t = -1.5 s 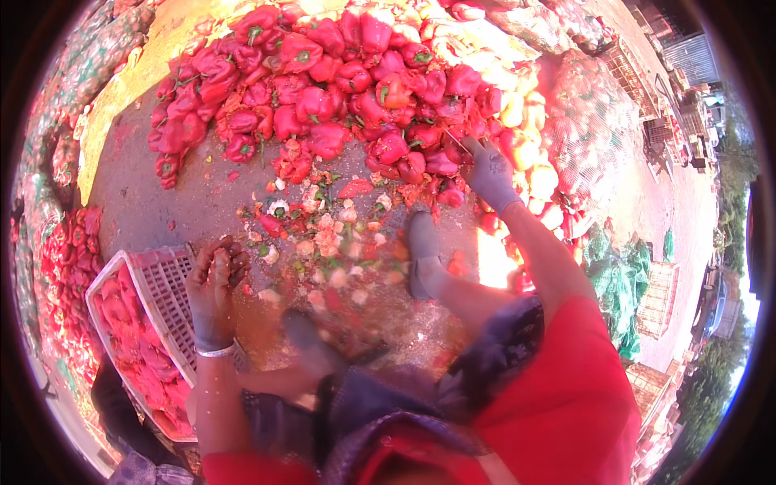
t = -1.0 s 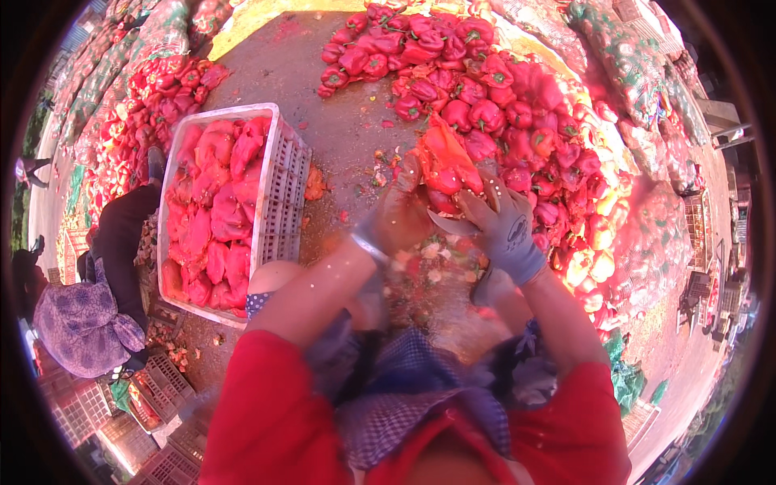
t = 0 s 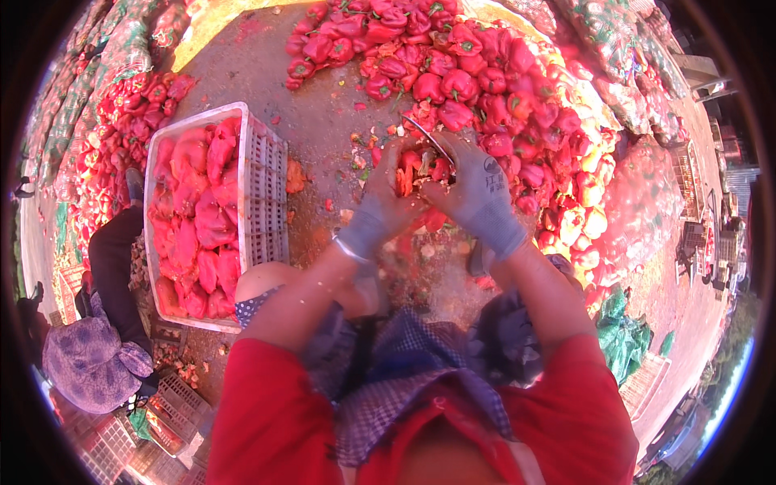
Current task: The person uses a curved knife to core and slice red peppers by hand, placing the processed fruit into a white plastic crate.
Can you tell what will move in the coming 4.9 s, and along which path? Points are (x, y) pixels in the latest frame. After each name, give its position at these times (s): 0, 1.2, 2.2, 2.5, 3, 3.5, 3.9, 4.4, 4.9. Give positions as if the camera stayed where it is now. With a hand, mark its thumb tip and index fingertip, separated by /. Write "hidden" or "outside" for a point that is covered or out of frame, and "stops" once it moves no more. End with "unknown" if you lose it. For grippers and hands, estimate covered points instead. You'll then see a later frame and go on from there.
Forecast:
curved knife: (432, 142) (456, 137) (473, 140) (453, 144) (408, 158) (415, 159) (458, 86) (410, 141) (404, 145)
soft orange-red pepper: (422, 173) (413, 205) (407, 217) (403, 205) (408, 212) (401, 212) (387, 183) (366, 155) (354, 148)
left hand: (436, 191)/(417, 137) (410, 177)/(411, 154) (399, 192)/(394, 160) (395, 190)/(391, 160) (419, 200)/(421, 164) (403, 187)/(406, 159) (371, 171)/(372, 152) (339, 146)/(337, 121) (323, 132)/(315, 117)
right hand: (432, 188)/(435, 137) (431, 185)/(437, 163) (431, 193)/(433, 187) (433, 183)/(437, 163) (425, 205)/(430, 157) (409, 197)/(408, 156) (431, 125)/(453, 80) (382, 182)/(402, 127) (384, 186)/(396, 158)

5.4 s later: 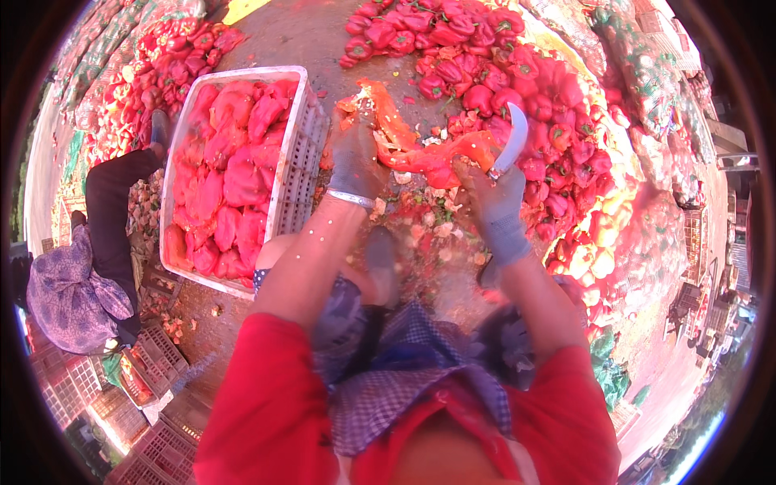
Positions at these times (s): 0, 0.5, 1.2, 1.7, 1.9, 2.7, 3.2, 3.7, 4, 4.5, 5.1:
curved knife: (514, 138) (535, 142) (522, 130) (526, 138) (515, 141) (516, 140) (500, 148) (630, 206) (627, 281) (618, 233) (612, 207)
soft orange-red pepper: (418, 152) (428, 128) (411, 117) (174, 171) (206, 200) (253, 198) hidden hidden hidden hidden hidden
red bell pepper: hidden hidden hidden hidden hidden hidden hidden hidden hidden (600, 232) (594, 197)
left hand: (369, 102)/(364, 95) (387, 96)/(379, 90) (345, 78)/(344, 61) (165, 164)/(157, 148) (202, 186)/(183, 181) (243, 199)/(235, 172) (255, 207)/(245, 180) (233, 183)/(225, 163) (275, 102)/(273, 92) (431, 134)/(430, 126) (462, 151)/(463, 141)
right hand: (455, 165)/(465, 147) (496, 138)/(490, 151) (483, 148)/(472, 149) (488, 161)/(478, 161) (481, 160)/(472, 167) (483, 161)/(472, 164) (464, 169)/(460, 170) (605, 205)/(601, 211) (614, 287)/(608, 291) (608, 236)/(614, 241) (594, 213)/(603, 206)

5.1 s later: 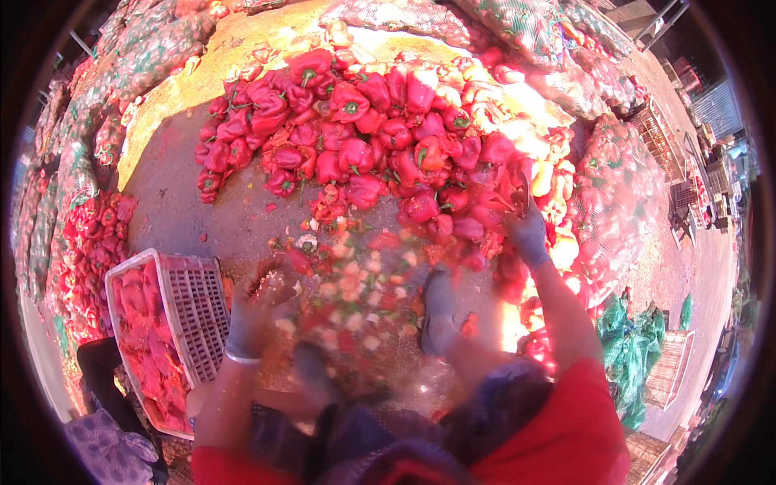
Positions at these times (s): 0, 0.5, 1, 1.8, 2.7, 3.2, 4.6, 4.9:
curved knife: (525, 192) (293, 304) (297, 288) (307, 303) (296, 312) (311, 295) (329, 271) (324, 275)
red bell pepper: (497, 194) (307, 302) (277, 266) (289, 270) (304, 313) (305, 312) (302, 300) (302, 299)
left hand: (275, 277)/(280, 259) (263, 336)/(260, 279) (242, 308)/(215, 284) (256, 314)/(230, 294) (277, 339)/(260, 317) (277, 337)/(266, 300) (227, 299)/(231, 286) (246, 298)/(242, 293)
right hand: (506, 214)/(515, 196) (318, 342)/(269, 284) (306, 324)/(300, 283) (314, 329)/(318, 299) (310, 357)/(269, 297) (300, 343)/(295, 301) (308, 328)/(300, 301) (303, 328)/(293, 298)

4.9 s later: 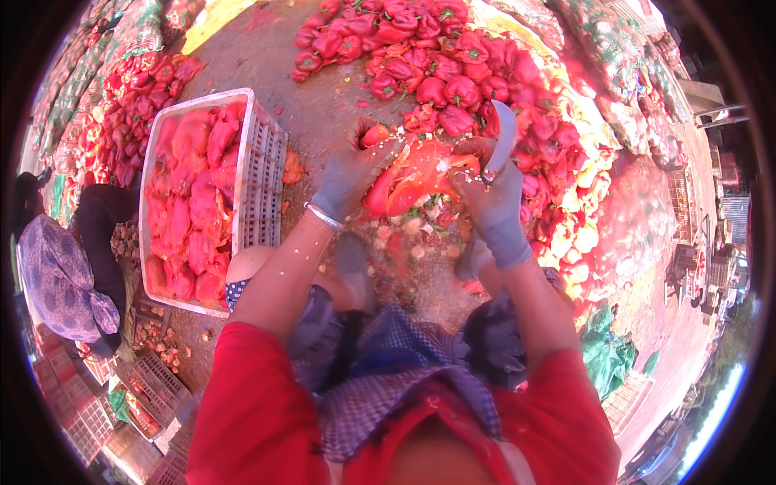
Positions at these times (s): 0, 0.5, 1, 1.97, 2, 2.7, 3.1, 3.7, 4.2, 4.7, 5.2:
curved knife: (504, 137) (508, 126) (357, 91) (144, 187) (146, 193) (231, 136) (264, 101) (295, 85) (436, 127) (461, 135) (477, 145)
red bell pepper: (412, 173) (395, 143) (294, 119) (185, 194) (185, 190) (187, 179) stops
left hand: (395, 141)/(387, 137) (295, 102)/(295, 109) (185, 139)/(184, 154) (140, 246)/(149, 229) (143, 239)/(153, 223) (217, 174)/(222, 165) (237, 177)/(230, 157) (244, 182)/(231, 167) (190, 250)/(183, 248) (195, 223)/(184, 207) (210, 204)/(198, 178)
right hand: (458, 174)/(463, 148) (444, 147)/(454, 127) (302, 142)/(308, 109) (163, 224)/(138, 186) (166, 228)/(142, 191) (255, 181)/(247, 146) (242, 158)/(259, 148) (266, 111)/(266, 130) (409, 152)/(416, 145) (437, 160)/(440, 159) (451, 168)/(453, 168)

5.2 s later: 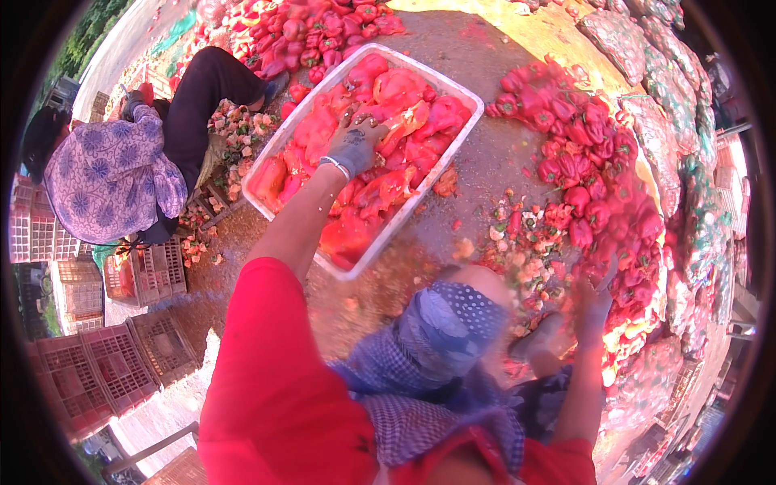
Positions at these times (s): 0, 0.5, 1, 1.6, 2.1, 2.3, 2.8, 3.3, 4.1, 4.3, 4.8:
curved knife: (609, 272) (535, 163) (409, 144) (398, 157) (507, 122) (556, 152) (615, 226) (609, 253) (626, 295) (642, 272) (664, 229)
red bell pepper: (386, 125) (352, 123) (376, 189) (387, 185) (353, 168) (365, 138) (399, 131) hidden hidden hidden hidden
left hand: (379, 161)/(383, 131) (349, 120)/(339, 104) (386, 197)/(390, 176) (379, 183)/(384, 179) (333, 129)/(348, 125) (334, 96)/(357, 89) (393, 133)/(390, 106) (389, 150)/(391, 121) (390, 164)/(384, 134) (389, 170)/(380, 137) (372, 177)/(355, 145)
right hand: (585, 276)/(583, 276) (501, 192)/(504, 182) (378, 208)/(386, 157) (384, 198)/(398, 162) (462, 156)/(478, 141) (510, 172)/(520, 164) (583, 231)/(586, 229) (583, 254)/(586, 255) (611, 295)/(607, 298) (629, 271)/(625, 277) (652, 230)/(656, 236)

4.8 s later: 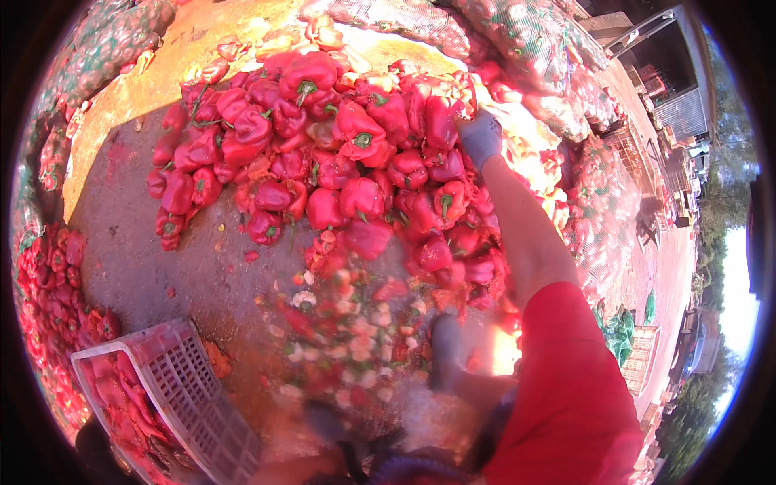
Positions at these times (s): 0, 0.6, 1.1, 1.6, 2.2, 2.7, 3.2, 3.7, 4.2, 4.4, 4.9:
curved knife: (473, 97) (455, 108) (464, 282) (439, 435) (395, 407) (381, 414) (382, 416) (395, 383) (399, 417) (417, 417) (418, 407)
large red pepper with green stem: (441, 121) (432, 114) (389, 332) (375, 475) (343, 450) (328, 446) (326, 449) (324, 447) (375, 453) (386, 467) (385, 451)
left hand: (185, 451)/(155, 442) (181, 450)/(152, 440) (162, 435)/(142, 423) outside/(349, 468) (359, 456)/(308, 440) (335, 453)/(288, 446) (320, 457)/(279, 440) (308, 455)/(275, 440) (380, 452)/(365, 428) (385, 481)/(372, 442) (394, 453)/(369, 425)
right hand: (457, 120)/(471, 113) (433, 138)/(452, 114) (403, 364)/(419, 272) (396, 476)/(386, 436) (409, 433)/(403, 405) (406, 434)/(409, 412) (412, 428)/(410, 416) (418, 415)/(416, 398) (387, 463)/(383, 408) (402, 464)/(395, 422) (394, 442)/(392, 396)

